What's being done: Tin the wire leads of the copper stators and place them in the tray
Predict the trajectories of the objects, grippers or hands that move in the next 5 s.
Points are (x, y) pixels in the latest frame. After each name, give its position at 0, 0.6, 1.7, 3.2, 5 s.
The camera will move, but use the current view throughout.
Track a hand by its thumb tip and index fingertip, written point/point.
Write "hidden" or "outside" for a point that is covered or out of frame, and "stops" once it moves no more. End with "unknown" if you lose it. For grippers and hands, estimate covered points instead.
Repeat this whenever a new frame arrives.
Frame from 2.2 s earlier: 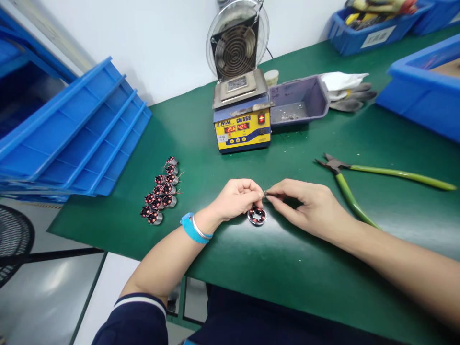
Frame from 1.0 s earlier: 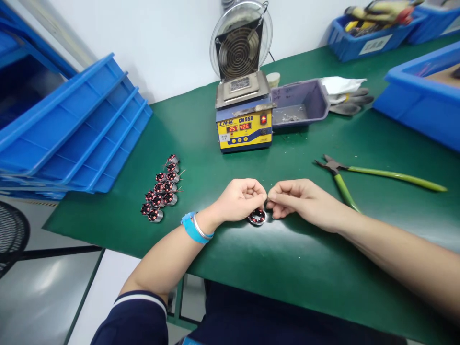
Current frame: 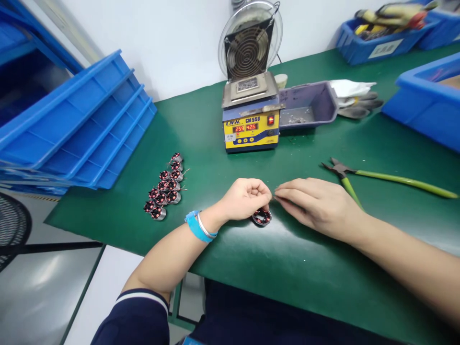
copper-wound stator: (262, 218) (261, 218) (267, 210) (246, 56) outside
left hand: (274, 197)/(269, 198) (275, 199)/(269, 200) (237, 156)/(236, 165) (258, 176)/(253, 176) (267, 191)/(265, 187)
right hand: (280, 199)/(276, 200) (274, 203)/(276, 204) (262, 216)/(263, 206) (235, 61)/(245, 57) outside

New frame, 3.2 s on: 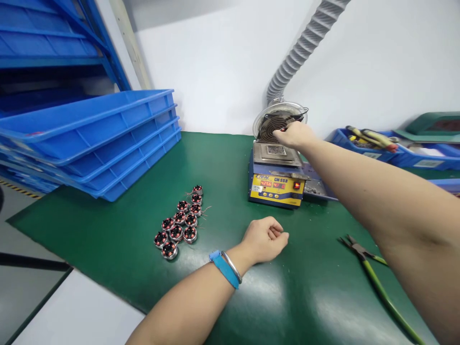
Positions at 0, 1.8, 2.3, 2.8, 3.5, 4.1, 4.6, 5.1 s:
copper-wound stator: (281, 130) outside hidden hidden hidden hidden hidden hidden
copper-wound stator: (190, 234) (190, 234) (190, 234) (223, 249) (300, 291) (295, 285) stops
left hand: (286, 236)/(282, 235) (296, 256)/(293, 250) (242, 273)/(235, 248) (226, 254)/(227, 255) (321, 314)/(295, 283) (299, 265)/(294, 257) (307, 266)/(294, 261) (309, 268)/(293, 261)
right hand: (273, 131)/(279, 130) outside unknown

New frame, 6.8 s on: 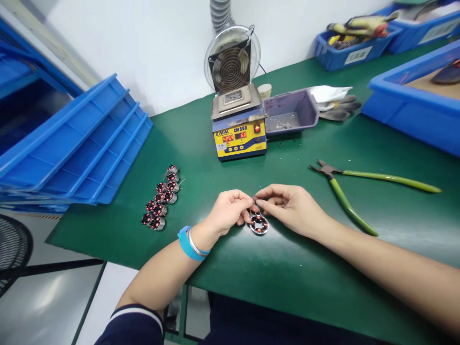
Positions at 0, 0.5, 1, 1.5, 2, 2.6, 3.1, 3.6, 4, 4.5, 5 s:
copper-wound stator: (258, 223) (260, 227) (260, 231) (260, 230) (261, 231) (259, 236) (255, 238) (255, 238) (254, 239) (254, 240) (256, 226)
left hand: (254, 200)/(253, 203) (260, 203)/(257, 206) (268, 208)/(262, 212) (268, 205)/(260, 210) (268, 206)/(261, 210) (273, 214)/(263, 216) (267, 216)/(260, 218) (266, 217)/(260, 218) (269, 218)/(261, 219) (268, 218)/(261, 219) (264, 202)/(255, 207)
right hand: (256, 202)/(255, 201) (261, 203)/(263, 201) (268, 208)/(265, 213) (271, 206)/(265, 210) (272, 211)/(266, 216) (266, 211)/(269, 222) (274, 218)/(268, 220) (268, 219)/(267, 219) (262, 214)/(269, 228) (270, 218)/(268, 226) (260, 227)/(266, 217)

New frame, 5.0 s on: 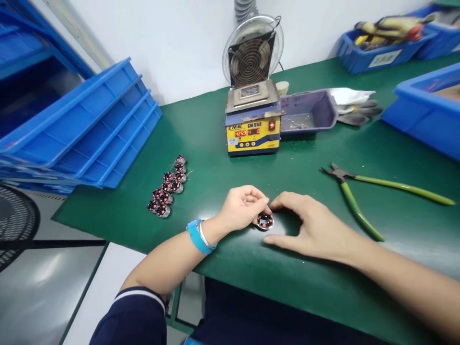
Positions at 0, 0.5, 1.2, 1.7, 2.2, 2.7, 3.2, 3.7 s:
left hand: (274, 198)/(264, 202) (271, 197)/(256, 195) (274, 203)/(258, 204) (271, 219)/(255, 190) (276, 226)/(258, 178) (276, 229)/(259, 182) (262, 188)/(254, 194) (262, 186)/(251, 195)
right hand: (268, 222)/(274, 213) (263, 220)/(262, 212) (263, 220)/(262, 210) (265, 209)/(262, 208) (269, 212)/(270, 217) (282, 196)/(287, 194) (257, 223)/(258, 213) (261, 226)/(257, 216)

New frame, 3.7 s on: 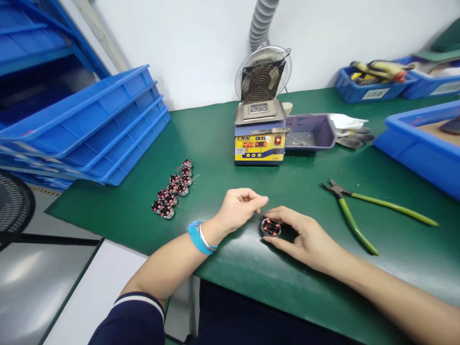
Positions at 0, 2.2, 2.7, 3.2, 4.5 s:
copper-wound stator: (270, 227) hidden (260, 79) (266, 197) (446, 147)
left hand: (272, 194)/(259, 203) (263, 194)/(259, 191) (263, 194)/(258, 191) (259, 187)/(257, 187) (266, 190)/(256, 184)

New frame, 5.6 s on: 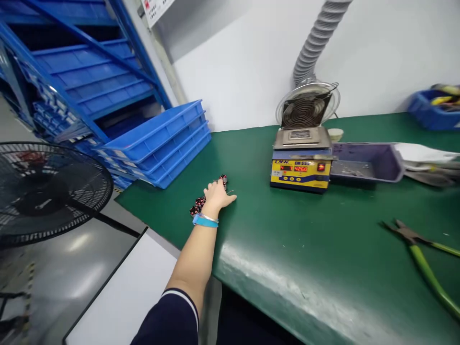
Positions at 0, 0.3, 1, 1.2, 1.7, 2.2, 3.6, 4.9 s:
copper-wound stator: (221, 186) (235, 189) (312, 252) (312, 255) (310, 254) (305, 265) (301, 263) (302, 267)
left hand: (235, 194)/(224, 180) (238, 192)/(235, 186) (299, 251)/(314, 234) (297, 243)/(303, 249) (318, 251)/(312, 259) (305, 216)/(294, 217) (310, 249)/(304, 246) (319, 256)/(310, 243)

